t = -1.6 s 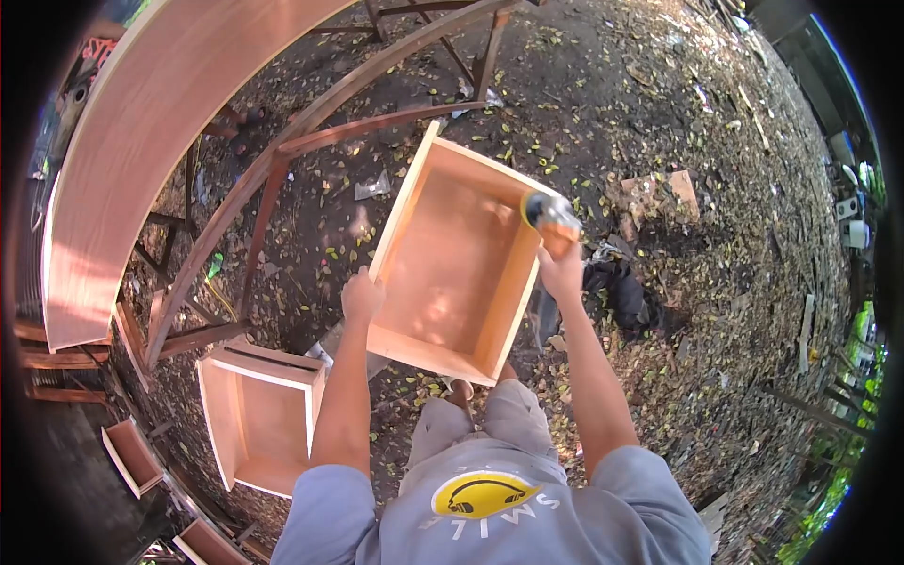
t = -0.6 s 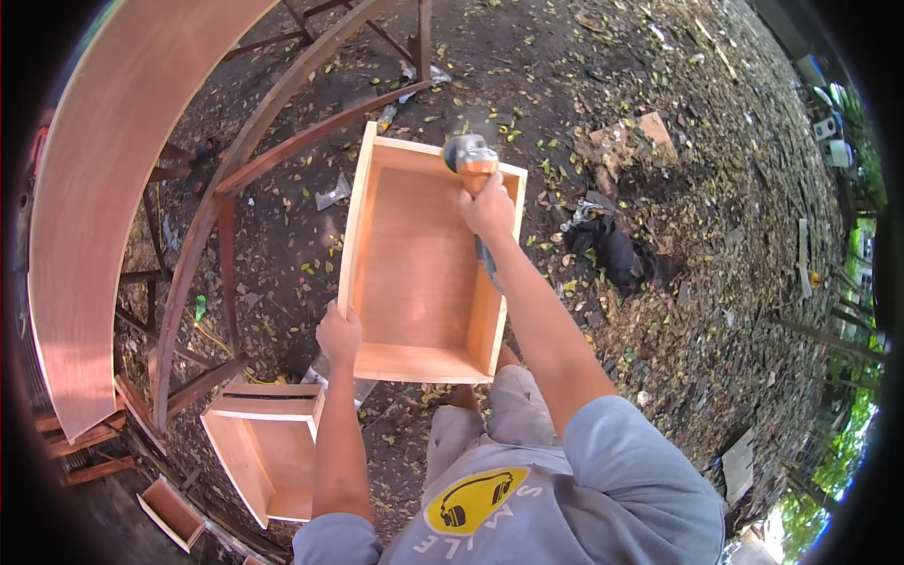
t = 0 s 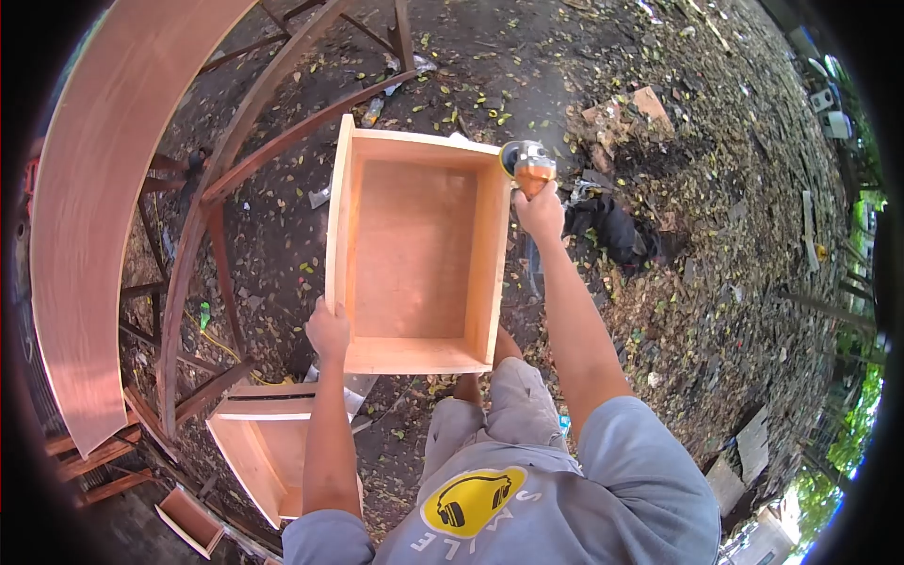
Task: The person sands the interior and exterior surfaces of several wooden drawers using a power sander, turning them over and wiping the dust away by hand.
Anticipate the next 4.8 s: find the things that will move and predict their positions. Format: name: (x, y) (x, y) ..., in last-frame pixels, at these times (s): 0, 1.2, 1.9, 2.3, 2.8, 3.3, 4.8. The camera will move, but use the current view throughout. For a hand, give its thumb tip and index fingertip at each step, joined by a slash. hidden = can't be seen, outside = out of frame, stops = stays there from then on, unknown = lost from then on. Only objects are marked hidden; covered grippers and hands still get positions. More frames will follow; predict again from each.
orange and grey power sander: (531, 171) (488, 151) (530, 199) (532, 279) (521, 356) (513, 373) (518, 336)
wooden drawer: (418, 251) (415, 247) (418, 251) (407, 276) (423, 292) (421, 285) (416, 282)
left hand: (338, 304)/(325, 299) (339, 304)/(325, 300) (341, 305)/(329, 304) (341, 319)/(327, 319) (346, 353)/(336, 345) (334, 336)/(321, 335) (337, 340)/(324, 339)
right hand: (521, 194)/(548, 190) (479, 177)/(507, 167) (531, 229)/(547, 204) (534, 309)/(551, 272) (531, 379)/(541, 358) (535, 386)/(533, 360) (539, 353)/(537, 326)

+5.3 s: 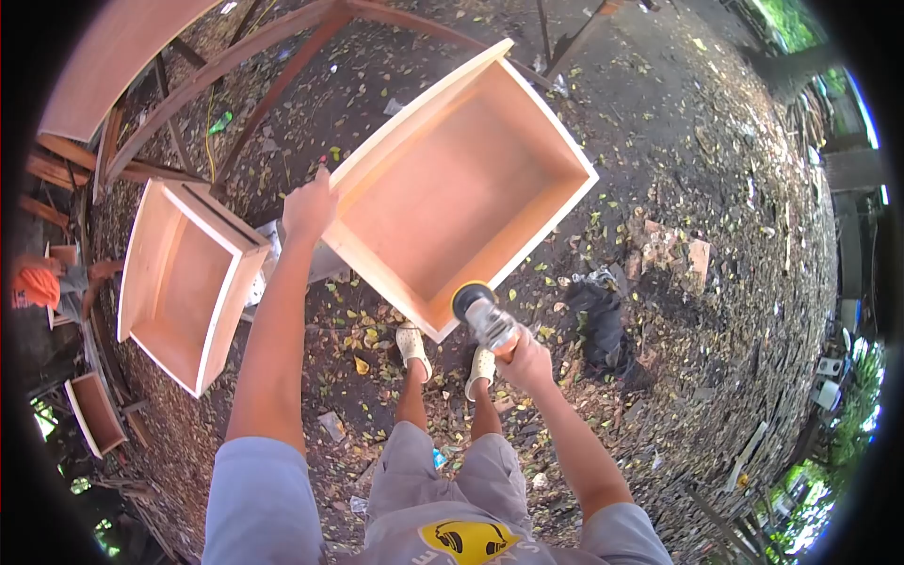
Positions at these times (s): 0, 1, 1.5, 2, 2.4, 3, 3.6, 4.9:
orange and grey power sander: (489, 322) (580, 246) (475, 352) (360, 280) (332, 263) (431, 356) (316, 266) (563, 57)
wooden drawer: (455, 195) (413, 216) (401, 208) (408, 202) (406, 204) (409, 200) (399, 208) (441, 178)
left hand: (335, 195)/(321, 183) (326, 196)/(320, 188) (343, 190)/(332, 186) (354, 191)/(350, 180) (335, 165)/(338, 183) (312, 155)/(339, 173) (299, 446)/(293, 449) (304, 235)/(298, 230)
right hand: (502, 353)/(520, 326) (580, 269)/(594, 246) (468, 383)/(490, 361) (352, 317)/(384, 299) (328, 295)/(356, 280) (416, 387)/(446, 375) (317, 303)/(342, 277) (551, 58)/(556, 64)

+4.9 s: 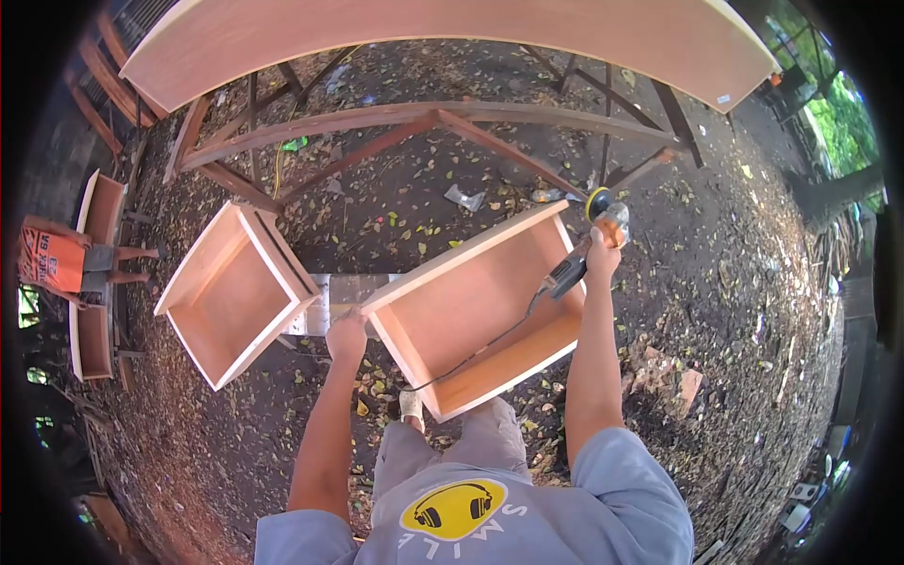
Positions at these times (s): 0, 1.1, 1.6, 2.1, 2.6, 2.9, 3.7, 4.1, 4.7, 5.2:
orange and grey power sander: (605, 229) (473, 295) (324, 377) (298, 417) (417, 399) (409, 358) (419, 427) (408, 426) (392, 399) (440, 471)
left hand: (363, 318)/(358, 311) (319, 440)/(316, 436) (302, 475)/(304, 471) (288, 460)/(304, 461) (305, 394)/(311, 392) (382, 298)/(378, 294) (386, 302)/(383, 300) (388, 294)/(385, 294) stops
right hand: (594, 230)/(597, 232) (465, 283)/(468, 287) (315, 369)/(317, 371) (290, 421)/(292, 419) (401, 404)/(410, 393) (397, 381)/(422, 374) (396, 435)/(420, 444) (382, 427)/(406, 438) (373, 409)/(397, 413) (421, 467)/(442, 481)

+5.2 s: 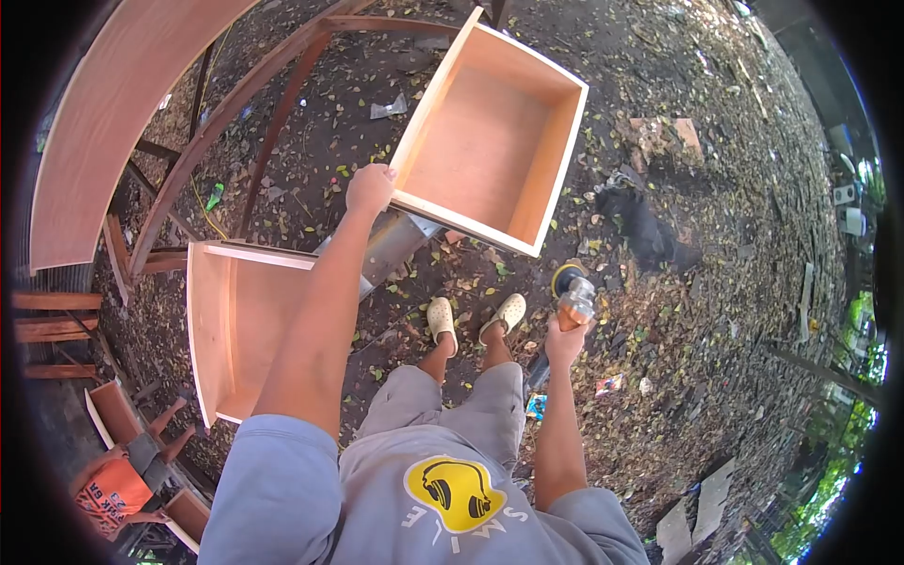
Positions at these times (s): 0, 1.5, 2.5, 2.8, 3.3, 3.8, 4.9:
orange and grey power sander: (572, 307) (597, 117) (530, 28) (603, 78) (612, 117) (580, 238) (444, 199)
wooden drawer: (486, 141) (499, 123) (488, 121) (493, 120) (493, 124) (493, 135) (494, 137)
left hand: (392, 171)/(390, 177) (381, 188)/(374, 189) (384, 187)/(377, 193) (380, 185)/(372, 190) (377, 190)/(371, 191) (388, 180)/(384, 179) (389, 178)/(385, 175)
right hand: (555, 316)/(582, 317) (607, 133)/(615, 124) (523, 34)/(531, 39) (596, 81)/(603, 87) (611, 108)/(606, 117) (579, 233)/(573, 240) (436, 219)/(454, 209)

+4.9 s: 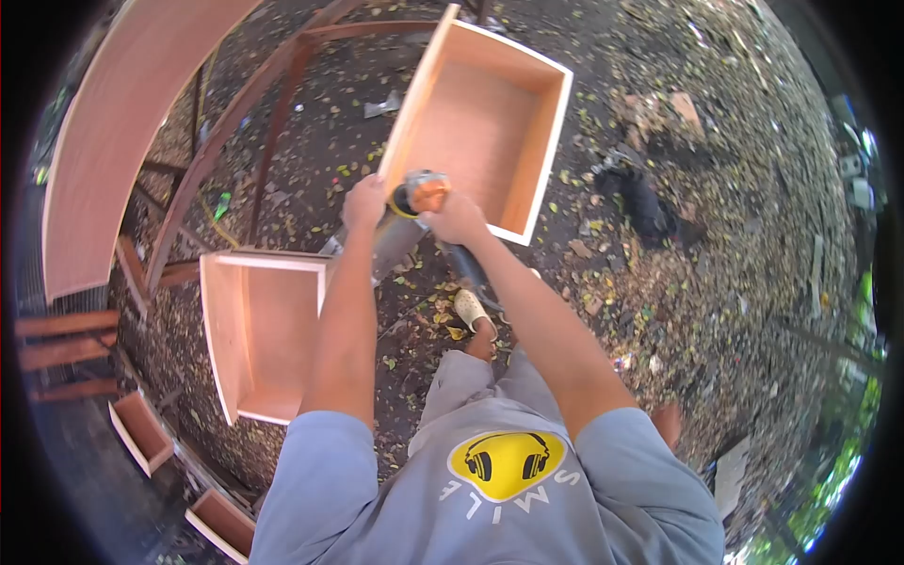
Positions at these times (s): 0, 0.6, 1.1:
orange and grey power sander: (429, 198) (524, 233) (523, 248)
left hand: (379, 181)/(376, 177) (377, 177)/(373, 176) (385, 208)/(381, 210)
right hand: (422, 217)/(441, 206) (519, 248)/(537, 244) (509, 262)/(509, 260)

